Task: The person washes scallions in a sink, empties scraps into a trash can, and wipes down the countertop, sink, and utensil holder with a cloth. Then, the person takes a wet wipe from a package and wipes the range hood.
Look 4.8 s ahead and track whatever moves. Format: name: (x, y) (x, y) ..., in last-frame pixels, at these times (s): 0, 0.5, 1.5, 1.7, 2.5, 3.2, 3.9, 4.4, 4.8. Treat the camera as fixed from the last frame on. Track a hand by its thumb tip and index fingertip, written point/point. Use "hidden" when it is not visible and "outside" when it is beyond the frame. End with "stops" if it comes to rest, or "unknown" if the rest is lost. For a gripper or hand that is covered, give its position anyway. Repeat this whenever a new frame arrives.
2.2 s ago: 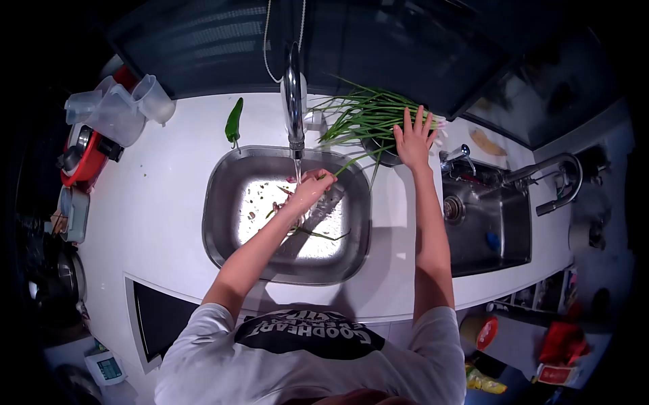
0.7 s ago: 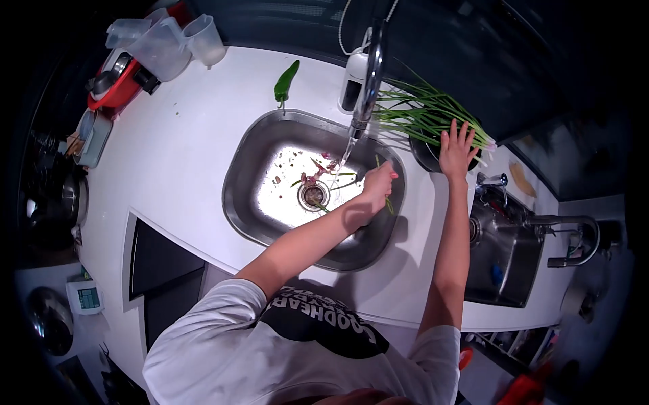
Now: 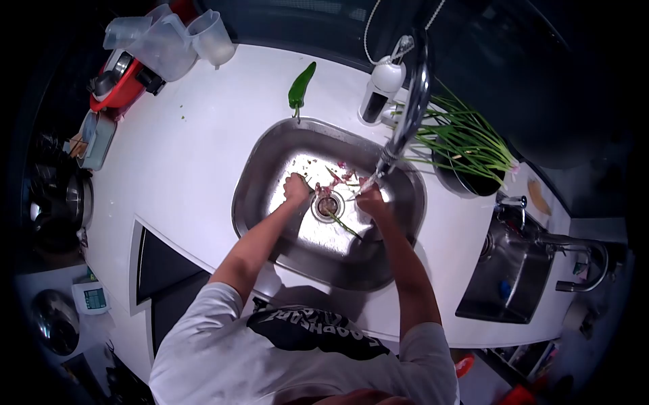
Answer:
green scallion scraps: (335, 194) (334, 207) (332, 221) (324, 217) (323, 209) (328, 203) stops
curved chrome faucet spout: (417, 99) (417, 99) (417, 99) (417, 99) (417, 99) (417, 99) (417, 99) (417, 99) (432, 88)
left hand: (304, 182)/(298, 178) (328, 211)/(332, 202) (325, 205)/(326, 200) (312, 208)/(314, 204) (314, 221)/(318, 216) (328, 220)/(330, 213) (324, 188)/(321, 170) (320, 178)/(311, 160) (325, 214)/(323, 211)
right hand: (355, 192)/(361, 181) (326, 217)/(327, 213) (341, 247)/(344, 239) (339, 246)/(341, 239) (348, 218)/(350, 214) (359, 192)/(370, 178) (355, 209)/(355, 201) (357, 216)/(361, 210) (404, 182)/(391, 170)

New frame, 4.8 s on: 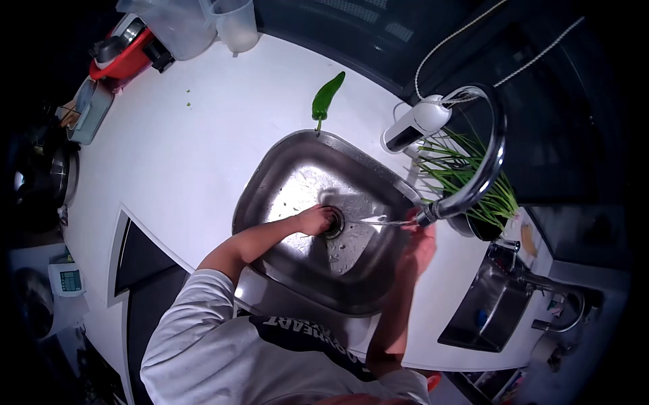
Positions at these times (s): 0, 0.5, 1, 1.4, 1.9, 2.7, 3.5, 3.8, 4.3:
green scallion scraps: (331, 222) (328, 246) (328, 246) (328, 246) (331, 233) (331, 230) (342, 230) (340, 228) (338, 224)
curved chrome faucet spout: (493, 160) (452, 148) (419, 75) (426, 88) (448, 140) (498, 185) (495, 175) (473, 147) (473, 147)
left hand: (325, 231)/(323, 228) (343, 181)/(348, 182) (315, 161)/(321, 159) (303, 177)/(305, 173) (325, 220)/(323, 199) (322, 230)/(320, 232) (350, 255)/(360, 238) (337, 232)/(343, 216) (332, 237)/(318, 217)
right hand: (431, 231)/(416, 213) (379, 178)/(399, 189) (334, 124)/(357, 126) (346, 135)/(357, 136) (372, 180)/(385, 181) (429, 224)/(435, 218) (411, 234)/(417, 210) (385, 233)/(385, 223) (391, 230)/(389, 221)

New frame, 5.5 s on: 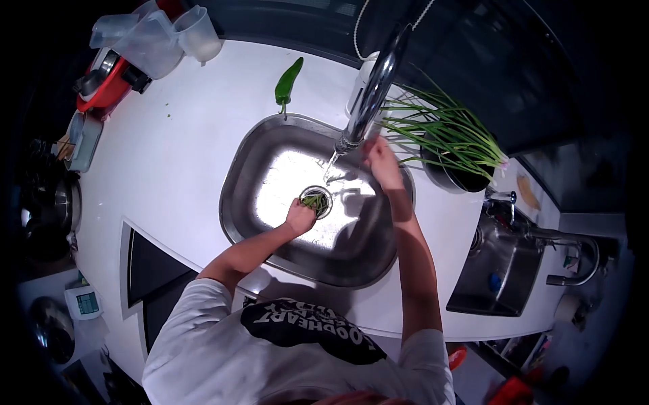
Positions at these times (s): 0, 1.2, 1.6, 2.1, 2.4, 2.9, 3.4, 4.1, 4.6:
green scallion scraps: (312, 202) (291, 308) (409, 379) (512, 387) (523, 374) (541, 369) (523, 393) hidden hidden
round metal drain strainer: (314, 201) (293, 219) (343, 243) (477, 298) (496, 305) (524, 321) (496, 377) (453, 367) (469, 372)
left hand: (312, 215)/(312, 208) (291, 238)/(290, 237) (334, 254)/(337, 254) (466, 308)/(468, 305) (488, 313)/(489, 312) (519, 325)/(519, 325) (494, 375)/(496, 375) (461, 363)/(462, 364) (470, 367)/(471, 368)
right hand: (372, 143)/(367, 146) (331, 217)/(325, 206) (354, 260)/(357, 250) (471, 313)/(483, 306) (488, 316)/(491, 313) (516, 330)/(517, 328) (492, 378)/(494, 378) (450, 369)/(450, 370) (465, 374)/(466, 374)

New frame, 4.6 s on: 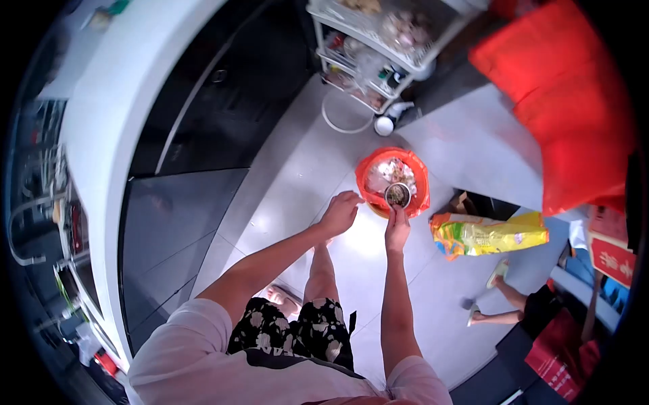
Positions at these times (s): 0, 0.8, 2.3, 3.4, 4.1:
round metal drain strainer: (398, 195) (121, 366) (115, 333) hidden hidden
left hand: (355, 208)/(362, 202) (131, 378)/(125, 373) (115, 368)/(113, 366) outside outside
right hand: (394, 210)/(395, 206) (129, 371)/(126, 369) (118, 337)/(117, 333) outside outside

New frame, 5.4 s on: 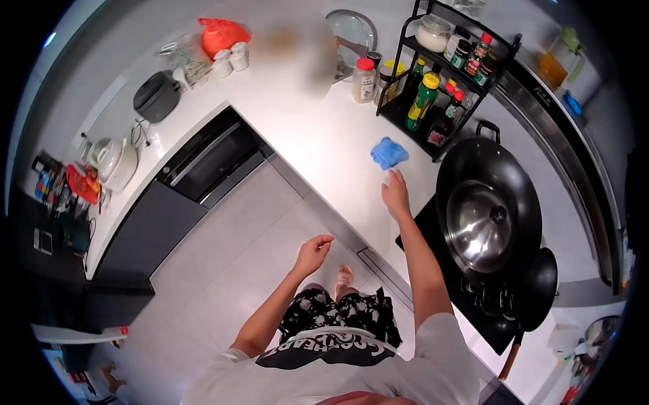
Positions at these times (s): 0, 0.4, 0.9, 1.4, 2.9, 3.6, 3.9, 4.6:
blue cleaning cloth: (388, 153) (385, 168) (425, 300) outside (535, 376) (555, 392) (553, 393) hidden
left hand: (328, 244)/(331, 239) (342, 205)/(346, 199) (419, 290)/(420, 288) outside (537, 374)/(544, 367) (558, 387)/(562, 382) (556, 388)/(562, 382) unknown
right hand: (385, 184)/(391, 170) (381, 180)/(381, 180) (437, 303)/(433, 300) outside (533, 381)/(539, 376) (555, 394)/(559, 392) (552, 397)/(558, 394) unknown

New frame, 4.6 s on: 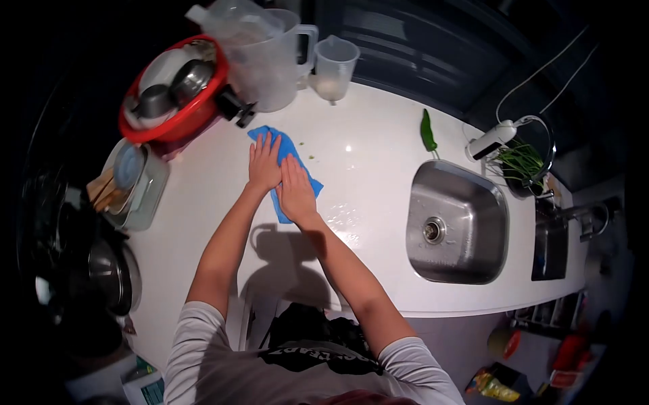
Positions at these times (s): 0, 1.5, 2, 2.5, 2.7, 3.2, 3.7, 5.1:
blue cleaning cloth: (285, 172) (337, 224) (449, 270) (310, 273) (317, 248) (347, 177) (432, 119) (496, 147)
green chili pepper: (427, 132) (427, 132) (427, 132) (427, 132) (427, 132) (436, 124) (412, 103) (444, 131)
left hand: (284, 159)/(278, 137) (345, 222)/(340, 194) (432, 266)/(426, 266) (361, 237)/(356, 223) (413, 181)/(405, 167) (435, 134)/(419, 124) (412, 112)/(409, 120) (435, 141)/(428, 130)
right hand: (280, 186)/(287, 160) (337, 266)/(342, 244) (431, 299)/(429, 289) (322, 301)/(311, 285) (316, 275)/(309, 259) (340, 195)/(339, 172) (421, 123)/(428, 111) (484, 145)/(489, 137)

